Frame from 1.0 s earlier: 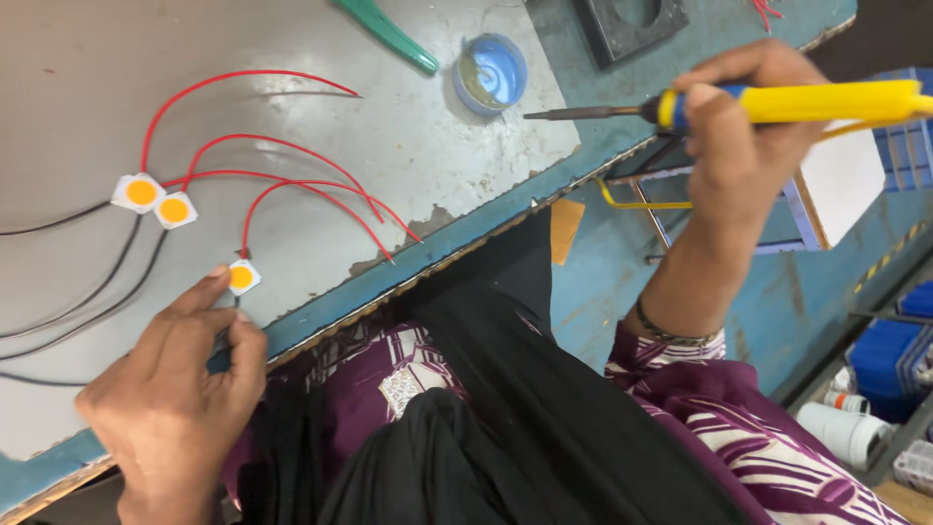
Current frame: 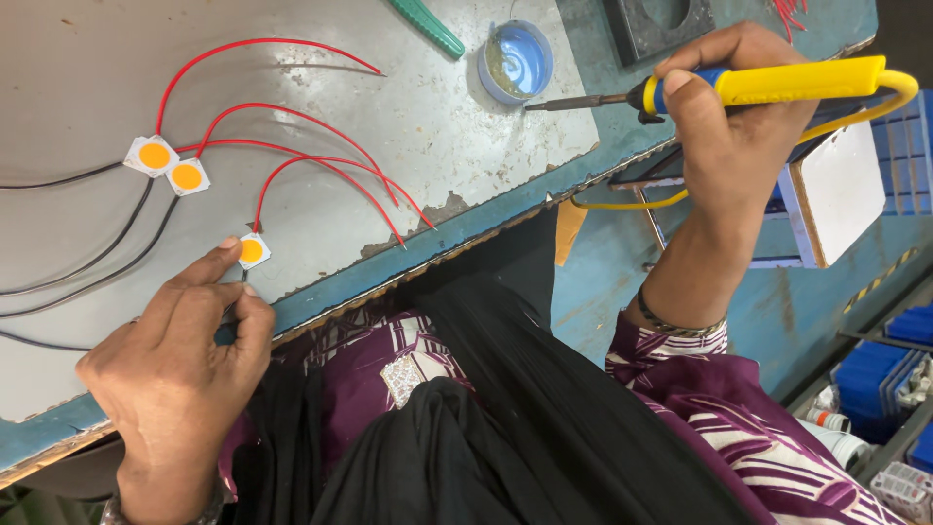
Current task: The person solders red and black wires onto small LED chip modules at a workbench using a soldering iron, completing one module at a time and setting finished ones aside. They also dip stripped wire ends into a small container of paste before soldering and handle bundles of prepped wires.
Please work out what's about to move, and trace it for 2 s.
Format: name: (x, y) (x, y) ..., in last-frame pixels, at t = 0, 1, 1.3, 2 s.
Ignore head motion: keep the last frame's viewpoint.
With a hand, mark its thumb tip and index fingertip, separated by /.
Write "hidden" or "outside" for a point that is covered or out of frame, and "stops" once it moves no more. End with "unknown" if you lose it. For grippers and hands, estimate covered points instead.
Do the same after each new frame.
yellow and blue soldering iron: (722, 88) (533, 196) (478, 244) (464, 231)
left hand: (229, 286)/(222, 313) (252, 295)/(253, 284) (252, 295)/(248, 291) (253, 295)/(245, 289)
right hand: (680, 83)/(679, 80) (477, 196)/(471, 185) (419, 260)/(425, 236) (401, 254)/(413, 217)

